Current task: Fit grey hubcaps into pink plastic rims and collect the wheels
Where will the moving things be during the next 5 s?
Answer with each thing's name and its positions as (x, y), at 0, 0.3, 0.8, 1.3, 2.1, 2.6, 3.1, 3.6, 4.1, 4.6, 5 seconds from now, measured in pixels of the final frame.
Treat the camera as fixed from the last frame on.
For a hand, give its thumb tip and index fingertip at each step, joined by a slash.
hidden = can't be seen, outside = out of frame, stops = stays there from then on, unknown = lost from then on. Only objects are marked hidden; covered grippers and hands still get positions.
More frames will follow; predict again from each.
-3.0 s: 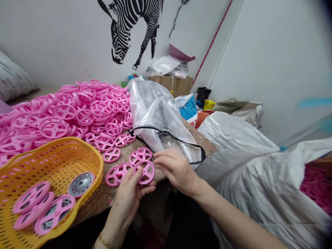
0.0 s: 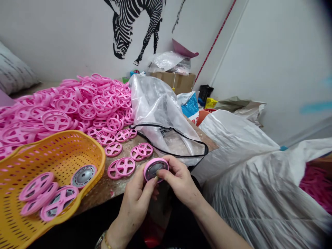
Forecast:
pink plastic rim: (156, 169) (159, 172) (69, 159) (11, 191) stops
grey hubcap: (156, 171) (160, 174) (66, 158) (11, 190) stops
pink plastic rim: (145, 149) (145, 149) (144, 149) (142, 152) (145, 162) (146, 163) (149, 163) (154, 167) (158, 170) (154, 170) (145, 168)
grey hubcap: hidden hidden hidden hidden hidden hidden (166, 150) (155, 167) (159, 173) (154, 170) (146, 168)
left hand: (159, 177)/(157, 164) (158, 180)/(161, 167) (64, 166)/(87, 157) (139, 164)/(135, 158) (148, 161)/(143, 164) (147, 161)/(144, 164) (153, 163)/(148, 162) (159, 170)/(155, 163) (160, 174)/(162, 172) (160, 176)/(157, 163) (150, 173)/(144, 162)
right hand: (158, 172)/(157, 168) (154, 173)/(155, 173) (147, 157)/(145, 155) (147, 159)/(149, 161) (163, 135)/(161, 135) (165, 131)/(163, 132) (171, 147)/(173, 147) (161, 164)/(162, 163) (161, 170)/(159, 172) (158, 172)/(153, 168) (149, 169)/(142, 164)

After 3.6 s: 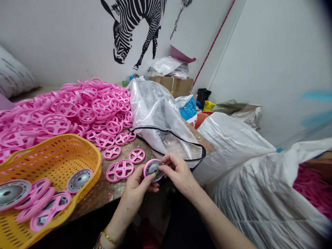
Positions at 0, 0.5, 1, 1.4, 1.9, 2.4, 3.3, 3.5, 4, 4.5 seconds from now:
pink plastic rim: (153, 170) (157, 173) (153, 173) (144, 171) (36, 183) (64, 172) stops
grey hubcap: (154, 170) (157, 176) (153, 174) (144, 172) (36, 187) (64, 172) stops
pink plastic rim: (137, 156) (137, 156) (137, 156) (137, 156) (136, 157) (144, 166) (147, 168) (148, 167) (152, 169) (156, 172)
grey hubcap: hidden hidden hidden hidden hidden hidden hidden (169, 139) (154, 169) (156, 175)
left hand: (157, 173)/(154, 167) (158, 177)/(160, 175) (158, 179)/(155, 166) (148, 176)/(142, 165) (53, 168)/(82, 157) (144, 168)/(143, 165) (150, 166)/(147, 165) (152, 166)/(148, 166) (156, 172)/(153, 166) (155, 173)/(159, 175)
right hand: (159, 167)/(161, 166) (159, 173)/(157, 175) (156, 175)/(152, 171) (147, 172)/(141, 167) (139, 162)/(139, 163) (149, 163)/(152, 167) (165, 135)/(168, 136) (171, 139)/(176, 141) (158, 167)/(161, 165) (157, 175)/(156, 177)

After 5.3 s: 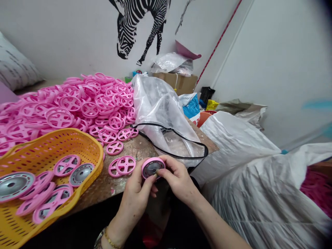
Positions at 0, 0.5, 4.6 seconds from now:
pink plastic rim: (153, 168) (50, 160) (48, 160)
grey hubcap: (153, 169) hidden (48, 160)
pink plastic rim: (126, 165) (125, 165) (147, 161)
left hand: (155, 174)/(151, 160) (33, 160)/(68, 151) (146, 161)/(140, 159)
right hand: (158, 170)/(154, 167) (130, 168)/(132, 153) unknown

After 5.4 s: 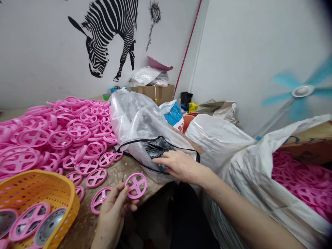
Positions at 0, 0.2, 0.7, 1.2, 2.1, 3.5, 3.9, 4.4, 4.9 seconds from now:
pink plastic rim: (136, 185) (136, 185) (137, 185) (138, 185) (148, 191) (156, 193) (155, 194) (149, 192) (145, 192)
grey hubcap: hidden hidden hidden (167, 163) (153, 191) (156, 197) (156, 202) (148, 196) (142, 198)
left hand: (133, 187)/(130, 185) (134, 189)/(130, 187) (136, 188)/(131, 186) (137, 188)/(132, 187) (146, 191)/(145, 191) (151, 201)/(155, 194) (152, 198)/(157, 198) (151, 201)/(144, 181) (143, 204)/(137, 184)
right hand: (165, 169)/(153, 161) (163, 177)/(152, 166) (165, 170)/(158, 163) (170, 162)/(166, 163) (165, 192)/(157, 193) (158, 195)/(156, 194) (157, 198)/(154, 201) (152, 198)/(146, 192) (140, 196)/(139, 195)

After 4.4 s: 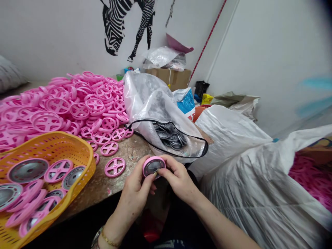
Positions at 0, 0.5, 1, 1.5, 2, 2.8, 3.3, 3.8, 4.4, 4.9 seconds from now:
pink plastic rim: (154, 167) (151, 166) (38, 177) (56, 168) stops
grey hubcap: (154, 168) (150, 169) (107, 167) (56, 166) stops
pink plastic rim: (115, 167) (115, 167) (113, 168) (131, 162) (138, 168) (146, 168) (151, 171) stops
grey hubcap: hidden hidden hidden hidden (164, 135) (157, 159) (155, 165) (156, 172) (155, 178) (154, 174)
left hand: (157, 172)/(151, 156) (150, 173)/(145, 157) (3, 173)/(51, 158) (120, 163)/(118, 158) (139, 164)/(138, 163) (146, 165)/(146, 163) (143, 174)/(150, 162) (146, 177)/(154, 167) (156, 174)/(154, 166) (155, 172)/(153, 170)
right hand: (158, 171)/(153, 164) (148, 166)/(147, 165) (118, 175)/(119, 173) (135, 168)/(137, 171) (165, 140)/(163, 135) (168, 159)/(159, 159) (163, 166)/(154, 166) (158, 169)/(154, 164) (159, 174)/(157, 165) (156, 177)/(156, 169)

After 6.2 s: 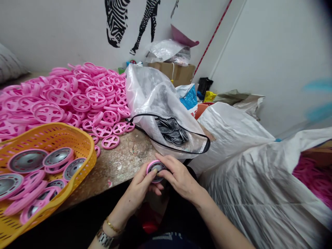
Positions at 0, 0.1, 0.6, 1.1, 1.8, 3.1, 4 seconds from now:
pink plastic rim: (156, 172) (157, 172) (159, 171) (156, 170) (137, 164) (46, 166) (46, 166)
grey hubcap: (157, 172) (158, 173) (159, 172) (156, 170) (137, 164) (46, 167) (46, 167)
pink plastic rim: (110, 142) (110, 142) (110, 142) (110, 142) (110, 142) (134, 163) (138, 159)
left hand: (159, 169)/(159, 165) (159, 171)/(160, 166) (159, 172)/(162, 168) (157, 172)/(157, 161) (143, 166)/(137, 155) (137, 161)/(136, 157) (140, 158)/(139, 155)
right hand: (160, 171)/(154, 155) (160, 172)/(154, 157) (161, 172)/(161, 170) (158, 168)/(159, 168) (139, 150)/(135, 158) (149, 155)/(147, 156) (170, 134)/(171, 135)

